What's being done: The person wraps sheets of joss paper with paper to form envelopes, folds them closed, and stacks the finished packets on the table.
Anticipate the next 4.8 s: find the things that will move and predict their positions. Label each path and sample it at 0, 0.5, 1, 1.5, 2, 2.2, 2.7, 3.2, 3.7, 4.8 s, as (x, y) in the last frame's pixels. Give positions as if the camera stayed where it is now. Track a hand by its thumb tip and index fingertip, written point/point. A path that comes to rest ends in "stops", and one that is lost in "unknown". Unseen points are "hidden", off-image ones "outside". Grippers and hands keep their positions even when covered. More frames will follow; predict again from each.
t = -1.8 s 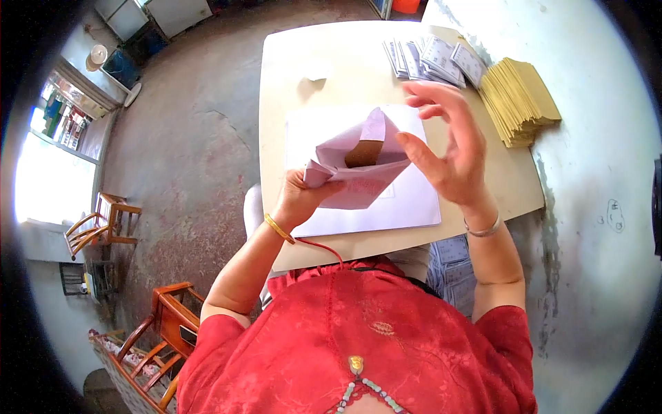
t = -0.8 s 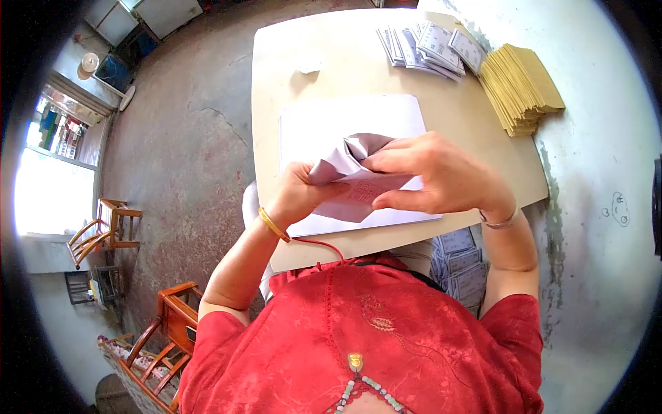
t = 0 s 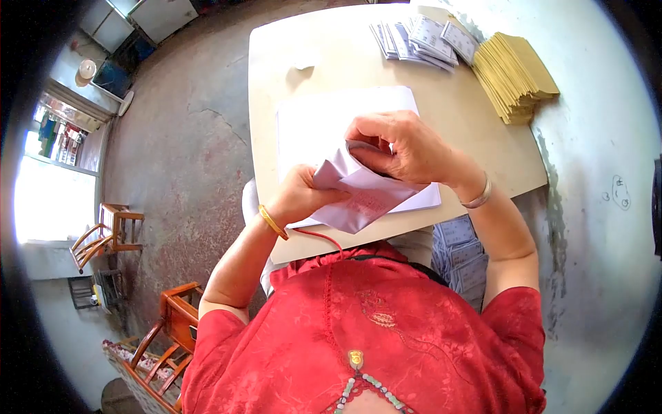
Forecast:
white printed paper packet: (364, 190) (364, 193) (354, 182) (357, 190) (361, 118) (358, 138) (357, 143) (357, 145) (360, 144) (437, 34)
left hand: (345, 198)/(347, 190) (344, 203)/(348, 194) (341, 195)/(343, 185) (347, 151)/(352, 149) (335, 149)/(348, 139) (321, 195)/(335, 188) (363, 200)/(375, 168) unknown
right hand: (354, 155)/(357, 147) (369, 167)/(371, 160) (386, 162)/(378, 156) (382, 167)/(380, 157) (406, 143)/(399, 129) (391, 186)/(384, 171) (339, 136)/(328, 109) (339, 139)/(329, 108) (390, 138)/(394, 133) (452, 78)/(453, 75)

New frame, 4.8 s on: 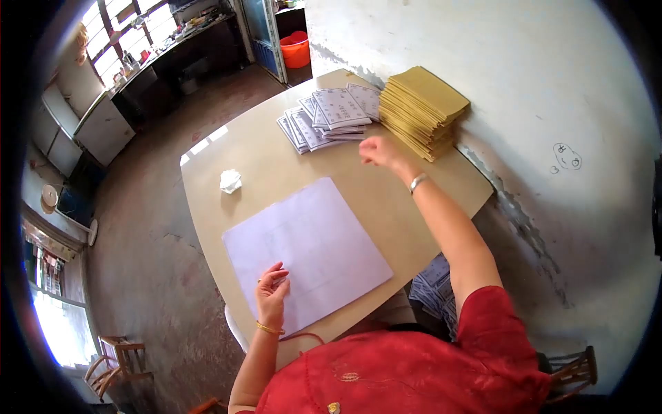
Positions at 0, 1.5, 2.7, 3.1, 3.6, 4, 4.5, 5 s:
yellow joss paper sheets: (430, 91) (350, 156) (288, 262) (284, 264) (286, 263) (290, 262) (280, 266) (280, 266)
left hand: (287, 281)/(287, 273) (288, 282)/(289, 273) (280, 284)/(274, 263) (285, 287)/(274, 265) (291, 284)/(280, 267) (296, 264)/(281, 247) (317, 266)/(301, 239) unknown
right hand: (362, 149)/(363, 145) (374, 147)/(380, 145) (327, 270)/(319, 241) (328, 286)/(317, 246) (328, 285)/(319, 248) (328, 286)/(319, 248) (337, 265)/(328, 234) (346, 219)/(343, 204)

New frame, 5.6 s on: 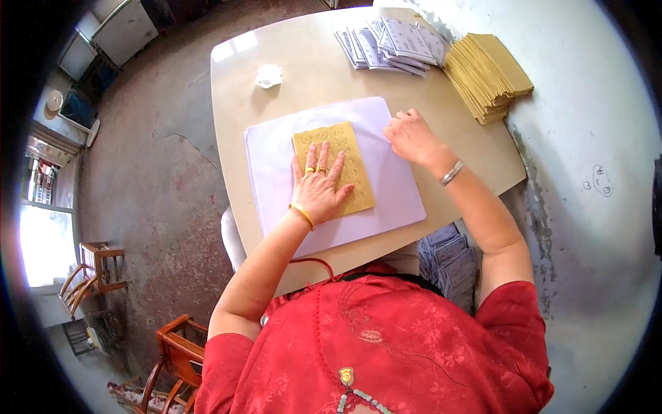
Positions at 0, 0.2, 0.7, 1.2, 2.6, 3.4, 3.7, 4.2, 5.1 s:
yellow joss paper sheets: (333, 170) (333, 170) (333, 170) (333, 170) (333, 170) (333, 170) (333, 170) (333, 170) (309, 193)
right hand: (395, 141)/(394, 138) (388, 135)/(386, 126) (387, 129)/(387, 126) (379, 125)/(382, 118) (364, 235)/(356, 232) (353, 168)/(353, 138) (359, 210)/(358, 174) (358, 208)/(357, 174) (348, 152)/(353, 160)

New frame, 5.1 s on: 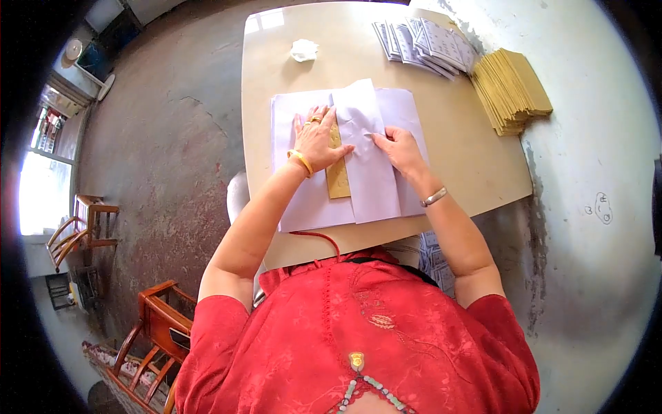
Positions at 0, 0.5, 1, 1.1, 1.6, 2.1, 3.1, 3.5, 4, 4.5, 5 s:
yellow joss paper sheets: (338, 161) (342, 151) hidden hidden hidden hidden hidden hidden hidden (450, 91) (495, 131)
white wrapping sheet with red stamp: (346, 157) (338, 150) (354, 159) (358, 157) (360, 155) (358, 152) (361, 154) (363, 139) (368, 118) (391, 105) (391, 156)
left hand: (349, 147)/(330, 108) (303, 142)/(301, 128) (348, 144)/(345, 125) (352, 146)/(346, 124) (358, 160)/(356, 145) (358, 202)/(368, 181) (349, 234)/(355, 195) (357, 147)/(357, 138) (367, 148)/(365, 139) (355, 133)/(352, 125) (348, 145)/(351, 126)
right hand: (374, 135)/(376, 144) (385, 138)/(396, 149) (375, 139)/(379, 141) (374, 139)/(379, 141) (376, 139)/(382, 146) (366, 143)/(382, 147) (366, 144)/(382, 146) (382, 145)/(377, 134) (416, 127)/(432, 100) (460, 123)/(476, 109) (449, 186)/(452, 151)

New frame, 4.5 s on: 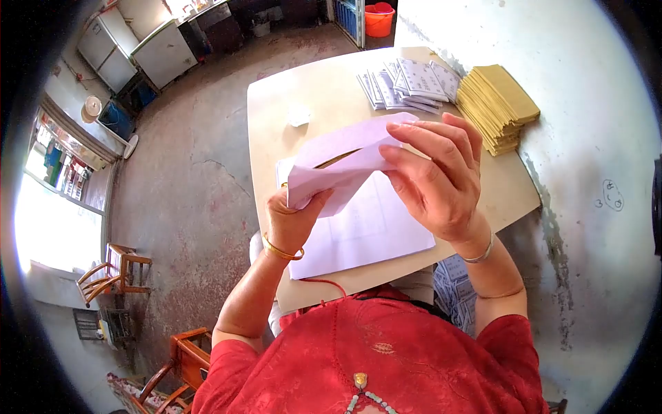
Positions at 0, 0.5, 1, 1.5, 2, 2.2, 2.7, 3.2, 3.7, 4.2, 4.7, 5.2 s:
yellow joss paper sheets: (337, 158) (371, 172) (338, 180) hidden hidden hidden hidden hidden hidden (357, 183) (359, 194) hidden
white wrapping sheet with red stamp: (341, 166) (342, 208) (340, 203) (343, 206) (346, 202) (345, 194) (335, 188) (339, 170) (351, 190) (352, 186) (354, 216) (358, 234)
left hand: (328, 191)/(325, 185) (318, 203)/(318, 188) (308, 202)/(311, 193) (318, 200)/(317, 188) (321, 201)/(323, 194) (324, 205)/(327, 197) (330, 205)/(331, 199) (337, 197)/(337, 191) (335, 202)/(335, 196) (342, 210)/(341, 201) (349, 232)/(348, 212) (352, 243)/(354, 224)
right hand: (391, 169)/(391, 155) (388, 224)/(368, 197) (375, 226)/(354, 201) (389, 231)/(363, 205) (383, 224)/(381, 213) (382, 212)/(392, 204) (366, 188)/(366, 175) (357, 208)/(362, 194) (354, 226)/(345, 216) (358, 226)/(344, 212) (380, 197)/(356, 173) (384, 208)/(368, 206)

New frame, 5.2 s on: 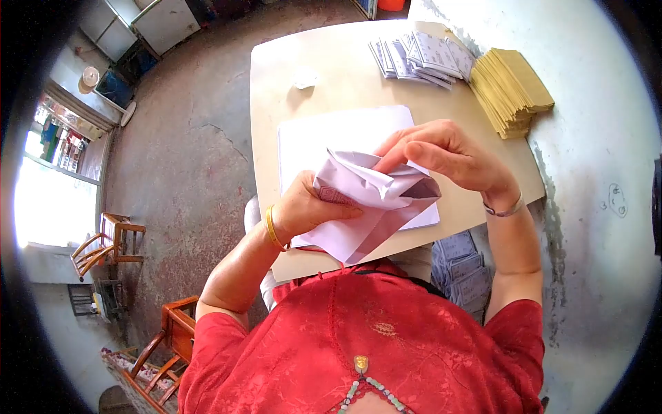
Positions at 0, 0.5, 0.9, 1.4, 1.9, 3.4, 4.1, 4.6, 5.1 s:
yellow joss paper sheets: hidden hidden hidden hidden hidden hidden (350, 150) (354, 146) (327, 168)
white wrapping sheet with red stamp: (367, 202) (360, 207) (352, 191) (356, 196) (360, 140) (354, 136) (349, 159) (343, 184) (338, 195)
left hand: (358, 211)/(361, 191) (357, 215)/(364, 195) (350, 196)/(353, 183) (331, 150)/(337, 141) (327, 137)/(332, 124) (334, 163)/(331, 158) (316, 169)/(318, 158) (310, 174)/(311, 162) (318, 181)/(317, 172)
right hand: (401, 174)/(382, 170) (386, 195)/(368, 187) (399, 164)/(394, 161) (383, 155)/(388, 148) (395, 134)/(391, 124) (411, 100)/(407, 75) (389, 162)/(388, 152) (370, 215)/(363, 209) (371, 222)/(372, 214)

